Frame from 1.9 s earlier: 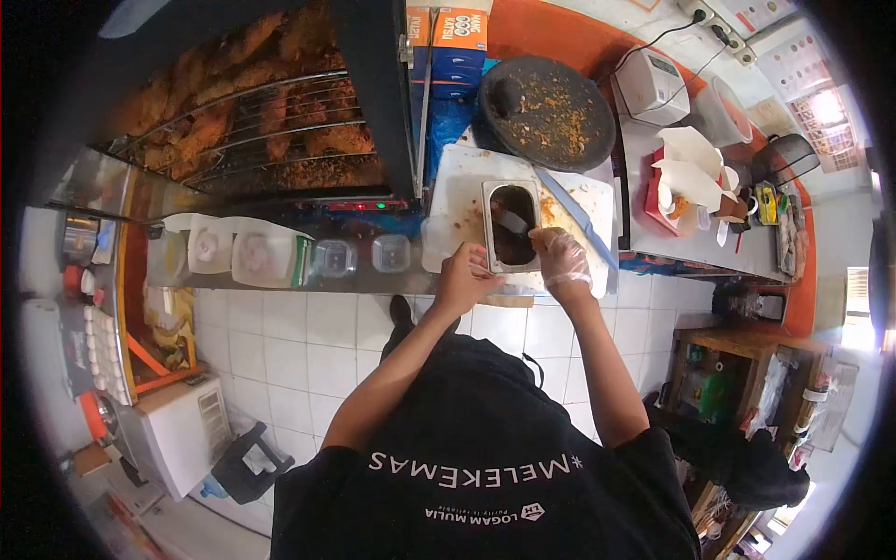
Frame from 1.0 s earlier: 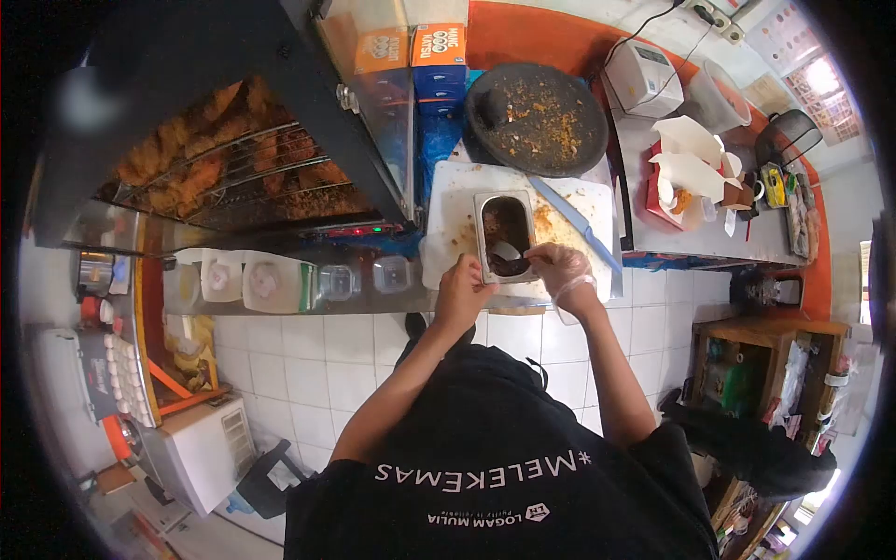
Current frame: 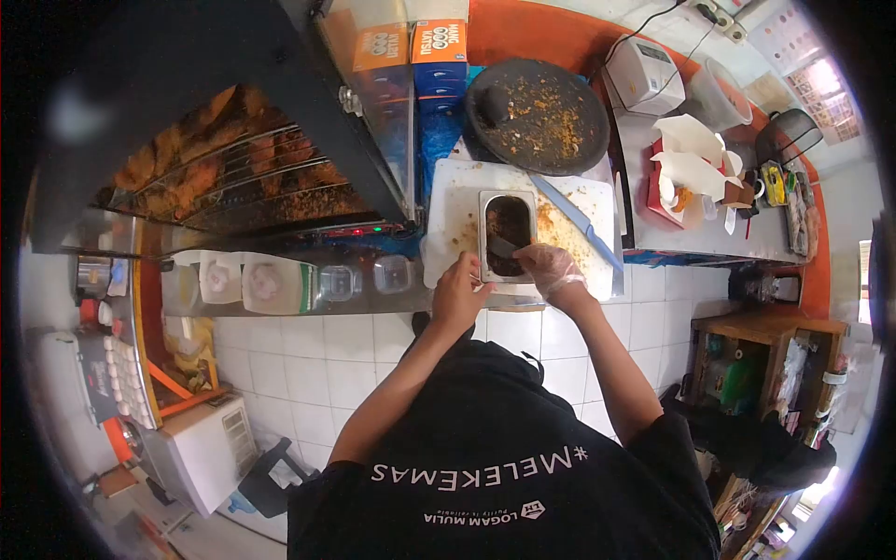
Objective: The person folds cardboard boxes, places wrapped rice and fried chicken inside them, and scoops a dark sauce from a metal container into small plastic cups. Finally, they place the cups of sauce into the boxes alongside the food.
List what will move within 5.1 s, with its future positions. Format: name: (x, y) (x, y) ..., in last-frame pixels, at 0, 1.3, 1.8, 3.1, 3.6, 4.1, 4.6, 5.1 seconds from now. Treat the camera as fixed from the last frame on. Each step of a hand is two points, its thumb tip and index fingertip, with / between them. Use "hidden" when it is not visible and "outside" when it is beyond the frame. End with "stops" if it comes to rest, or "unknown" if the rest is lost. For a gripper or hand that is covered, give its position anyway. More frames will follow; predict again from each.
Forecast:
small metal sauce ladle: (505, 249) (534, 242) (513, 246) (406, 274) stops
left hand: (494, 285)/(478, 268) (443, 311)/(430, 284) (363, 358)/(358, 341) (319, 375)/(317, 358) (320, 372)/(318, 355) (316, 375)/(314, 359) stops
right hand: (526, 265)/(520, 256) (574, 249)/(572, 248) (553, 258)/(551, 255) (422, 298)/(422, 292) (417, 299)/(418, 291) (425, 294)/(425, 289) stops

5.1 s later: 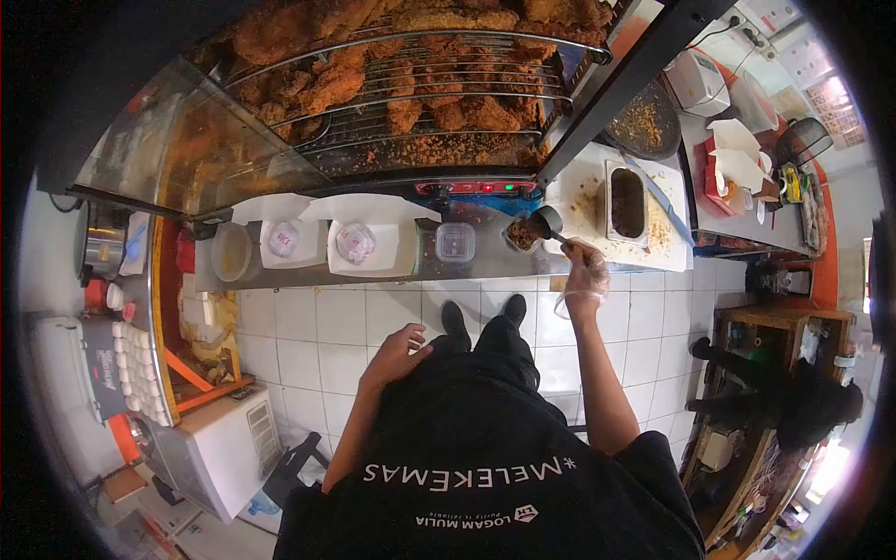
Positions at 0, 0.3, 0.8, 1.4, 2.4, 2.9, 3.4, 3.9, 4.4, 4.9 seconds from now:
small metal sauce ladle: (550, 227) (553, 225) (561, 227) (644, 205) (637, 201) (634, 209) (638, 206) (640, 212) stops
left hand: (431, 349)/(424, 332) (429, 348)/(421, 329) (429, 345)/(421, 327) (456, 337)/(449, 317) (624, 244)/(614, 234) (627, 242)/(615, 231) stops
right hand: (577, 249)/(574, 244) (583, 244)/(579, 242) (589, 250)/(582, 253) (665, 238)/(664, 236) (654, 223)/(646, 210) (651, 211)/(648, 210) (656, 209)/(653, 208) (657, 223)/(655, 219) (661, 209)/(658, 211) (664, 212)/(662, 213)

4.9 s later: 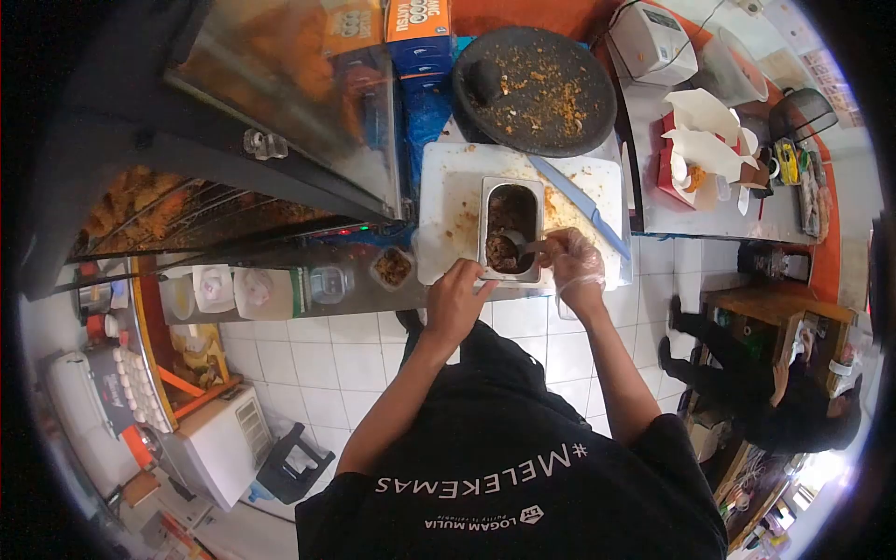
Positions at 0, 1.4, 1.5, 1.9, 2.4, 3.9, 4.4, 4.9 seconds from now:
small metal sauce ladle: (518, 245) (524, 249) (524, 247) (531, 241) (538, 237) (312, 288) (322, 280) (313, 283)
left hand: (494, 284)/(478, 276) (493, 293)/(481, 284) (492, 297)/(480, 285) (445, 331)/(432, 308) (401, 363)/(395, 337) (307, 387)/(301, 367) stops
right hand: (548, 241)/(546, 243) (558, 250)/(555, 247) (566, 248)/(563, 244) (579, 251)/(577, 247) (585, 258)/(583, 254) (338, 315)/(328, 311) (345, 304)/(343, 297) (345, 310)/(334, 303)

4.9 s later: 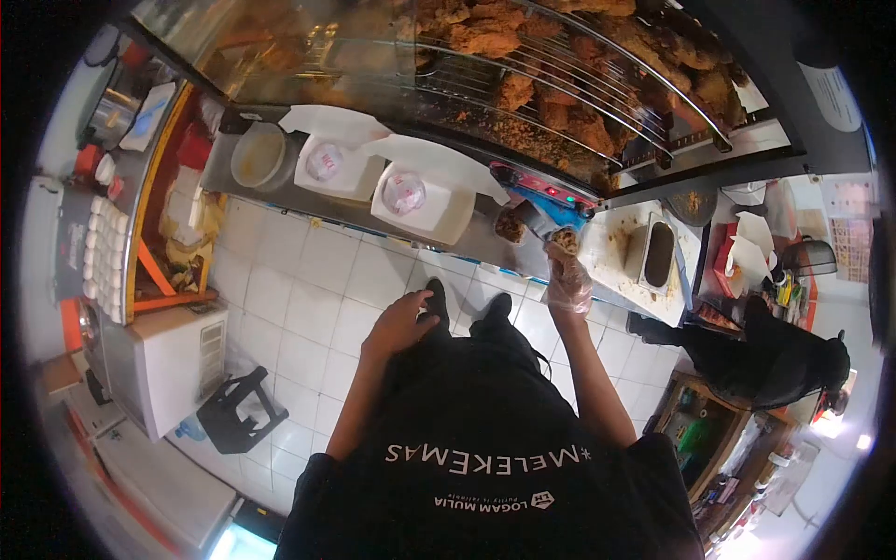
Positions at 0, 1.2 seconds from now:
left hand: (435, 323)/(428, 295) (471, 325)/(467, 301)
right hand: (553, 259)/(552, 249) (681, 300)/(690, 293)

